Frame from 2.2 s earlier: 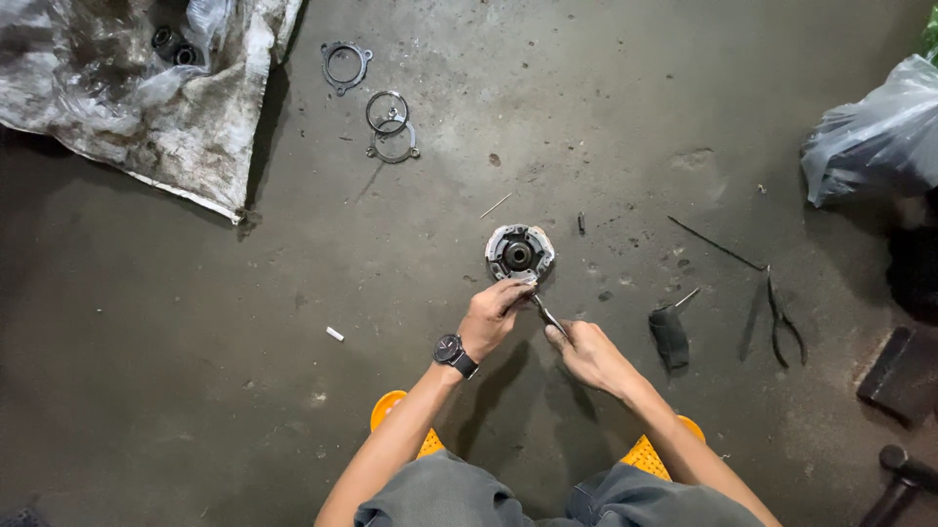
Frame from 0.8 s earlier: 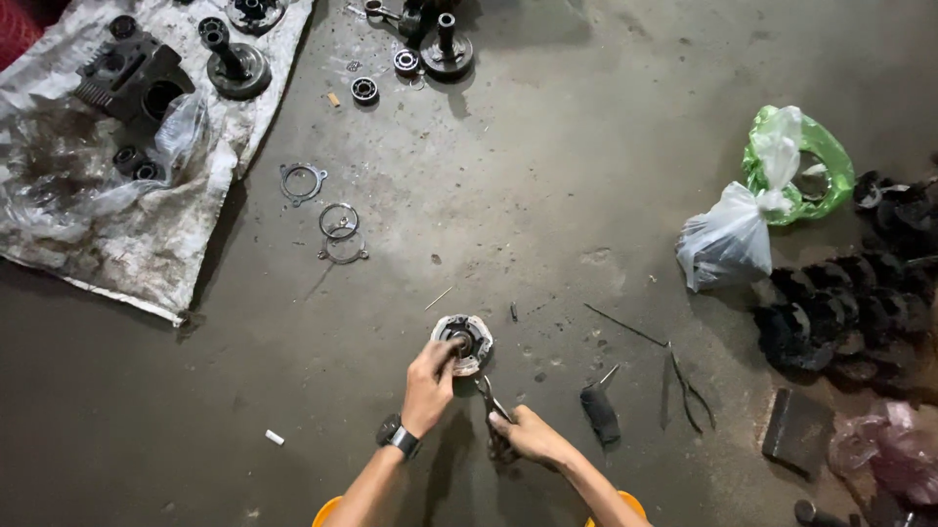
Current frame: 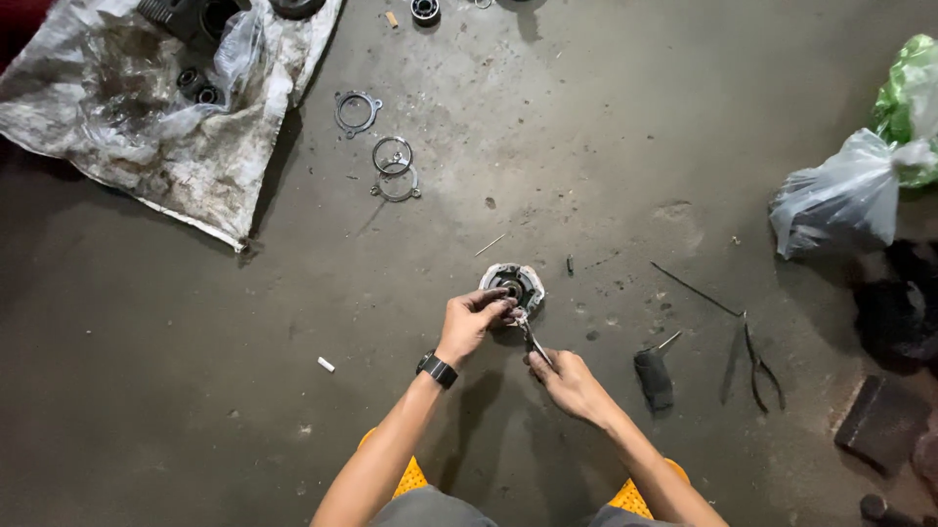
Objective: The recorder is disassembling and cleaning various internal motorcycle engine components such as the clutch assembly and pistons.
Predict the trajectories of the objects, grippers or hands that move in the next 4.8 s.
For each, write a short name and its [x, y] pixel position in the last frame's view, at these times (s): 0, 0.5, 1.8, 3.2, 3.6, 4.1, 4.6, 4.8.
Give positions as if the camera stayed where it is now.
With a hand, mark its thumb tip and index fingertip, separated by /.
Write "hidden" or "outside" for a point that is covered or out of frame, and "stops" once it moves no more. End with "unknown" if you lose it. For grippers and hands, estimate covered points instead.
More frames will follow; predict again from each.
round centrifugal clutch assembly: [511, 293] [509, 289] [513, 293] [511, 298] [503, 304] [510, 304] [503, 334] [507, 305]
dark cutting pliers: [536, 347] [535, 345] [539, 348] [549, 287] [575, 327] [558, 295] [582, 283] [566, 267]
left hand: [502, 301]/[508, 292] [508, 320]/[516, 306] [515, 331]/[527, 317] [489, 331]/[488, 324] [505, 329]/[511, 320] [499, 325]/[501, 311] [510, 358]/[477, 302] [504, 342]/[488, 286]
right hand: [531, 357]/[538, 371] [532, 354]/[545, 367] [526, 369]/[536, 371] [547, 299]/[554, 290] [569, 339]/[563, 339] [554, 309]/[558, 303] [564, 295]/[576, 299] [554, 279]/[568, 282]

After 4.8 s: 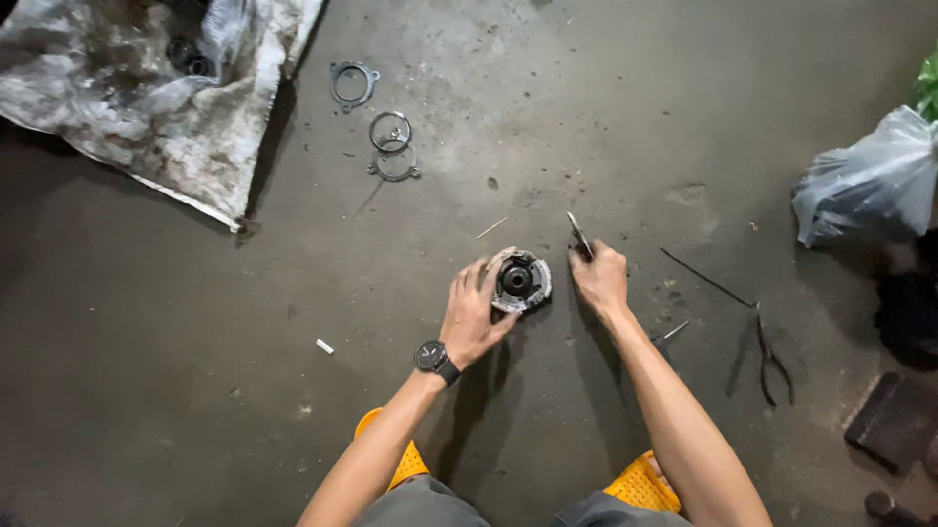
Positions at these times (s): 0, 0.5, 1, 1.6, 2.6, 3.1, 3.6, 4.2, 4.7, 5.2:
dark cutting pliers: [582, 240] [579, 281] [531, 321] [536, 321] [537, 330] stops
left hand: [513, 317]/[497, 260] [512, 289]/[518, 280] [494, 276]/[500, 264] [508, 296]/[511, 283] [513, 304]/[521, 292] [496, 290]/[504, 271] [500, 287]/[502, 274] [510, 301]/[516, 289] [513, 309]/[521, 296] [514, 308]/[520, 296]
right hand: [568, 253]/[583, 256] [561, 299]/[557, 294] [529, 333]/[535, 346] [533, 331]/[543, 339] [523, 348]/[530, 347] [537, 338]/[536, 354] [528, 339]/[536, 352] [532, 338]/[544, 350] [529, 340]/[542, 343] [524, 343]/[534, 339]

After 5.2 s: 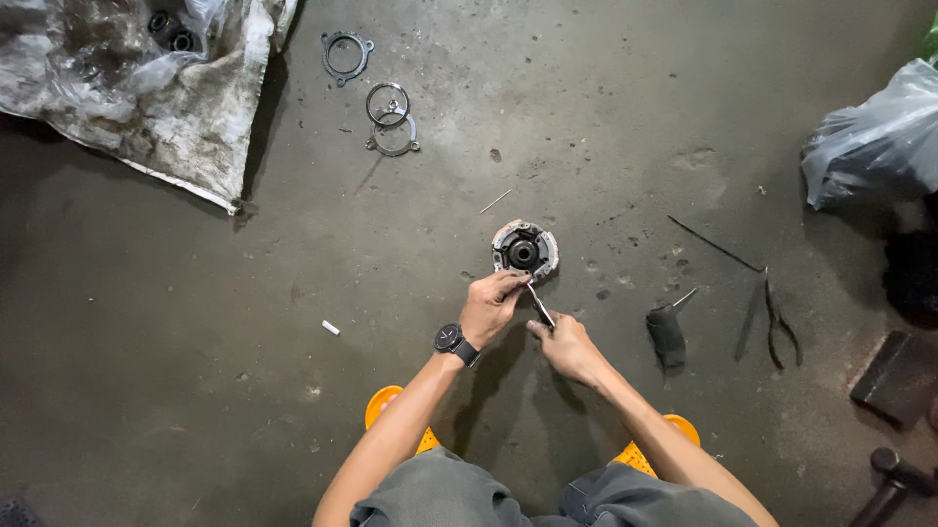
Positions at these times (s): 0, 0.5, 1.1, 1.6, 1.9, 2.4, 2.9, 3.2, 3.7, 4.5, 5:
round centrifugal clutch assembly: [523, 252] [523, 254] [520, 254] [525, 255] [524, 258] [521, 248] [521, 248] [521, 248] [518, 243] [545, 279] [547, 278]
dark cutting pliers: [542, 310] [562, 284] [591, 274] [583, 274] [560, 240] [579, 278] [583, 291] [582, 277] [619, 277] stops
thin metal hook rod: [715, 244] [715, 244] [715, 244] [715, 244] [715, 244] [715, 244] [715, 244] [715, 244] [693, 235] hidden hidden
plain dark metal ring: [387, 104] [387, 104] [387, 104] [387, 104] [387, 104] [387, 104] [379, 116] [391, 128] stops
left hand: [520, 289]/[526, 276] [527, 295]/[529, 289] [524, 282]/[524, 272] [528, 277]/[527, 277] [504, 296]/[494, 280] [411, 163]/[403, 163] [371, 107]/[359, 109] [371, 111]/[356, 109] [520, 279]/[499, 209] [510, 306]/[497, 275] [523, 294]/[511, 261]
right hand: [531, 323]/[541, 319] [547, 306]/[541, 301] [581, 287]/[577, 295] [577, 289]/[574, 295] [561, 257]/[567, 251] [569, 295]/[571, 293] [589, 318]/[603, 299] [589, 306]/[607, 286] [696, 250]/[714, 238] [587, 279]/[589, 278] [574, 280]/[580, 277]

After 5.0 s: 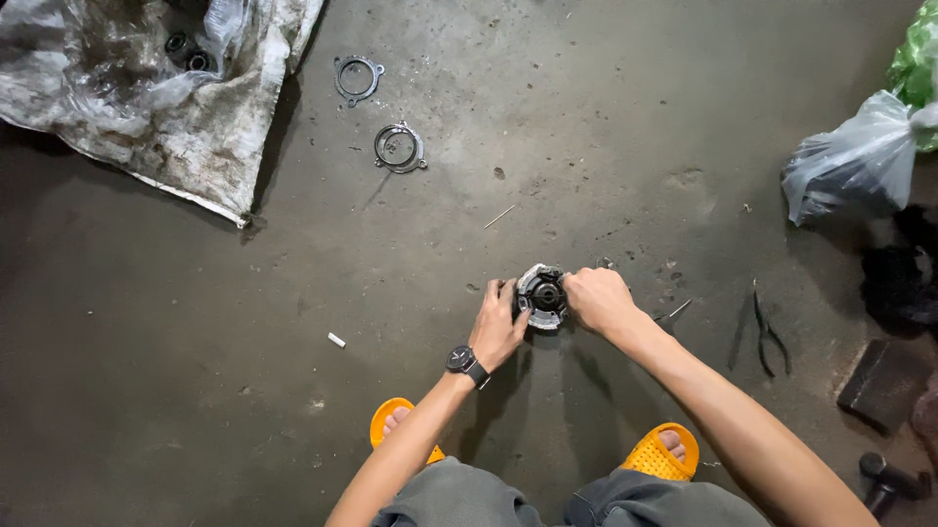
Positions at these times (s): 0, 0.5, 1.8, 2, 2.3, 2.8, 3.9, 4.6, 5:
round centrifugal clutch assembly: [545, 296] [547, 294] [555, 306] [565, 308] [554, 298] [558, 300] [563, 319] [566, 323] [567, 309]
thin metal hook rod: hidden [551, 314] hidden hidden [615, 307] hidden [566, 340] [606, 330] [632, 323]
left hand: [527, 312]/[515, 279] [530, 304]/[518, 270] [538, 296]/[529, 287] [559, 338]/[566, 277] [567, 337]/[535, 291] [558, 336]/[537, 305] [545, 320]/[538, 298] [560, 328]/[544, 296] [580, 345]/[553, 294]
right hand: [575, 298]/[581, 295] [560, 322]/[568, 321] [570, 310]/[573, 306] [654, 317]/[654, 307] [632, 316]/[636, 307] [597, 303]/[602, 301] [577, 351]/[579, 349] [605, 328]/[606, 324] [645, 332]/[651, 326]

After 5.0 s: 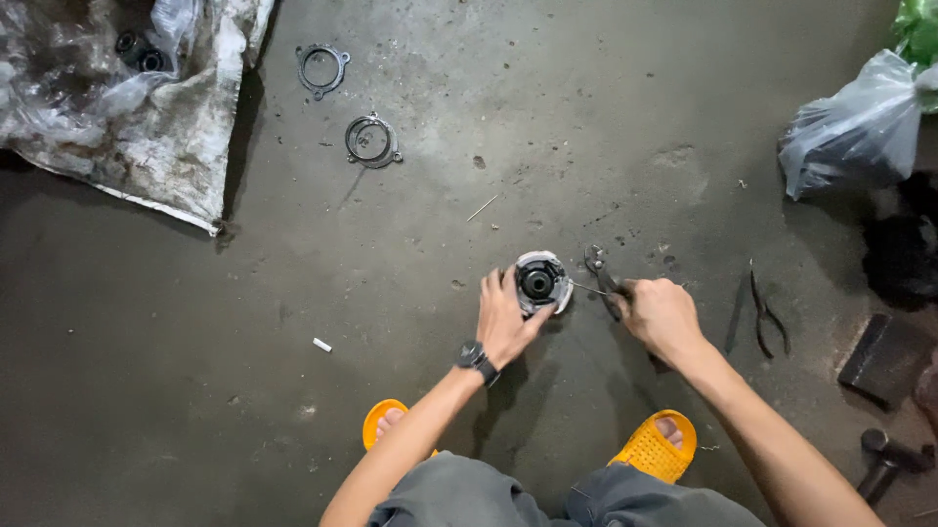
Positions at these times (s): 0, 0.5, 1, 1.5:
thin metal hook rod: [598, 291] [572, 304] [549, 315] [544, 326]
left hand: [549, 317]/[518, 268] [537, 333]/[514, 299] [526, 304]/[512, 266] [524, 307]/[515, 281]
right hand: [611, 299]/[618, 292] [575, 302]/[581, 298] [563, 323]/[567, 319] [554, 340]/[557, 339]

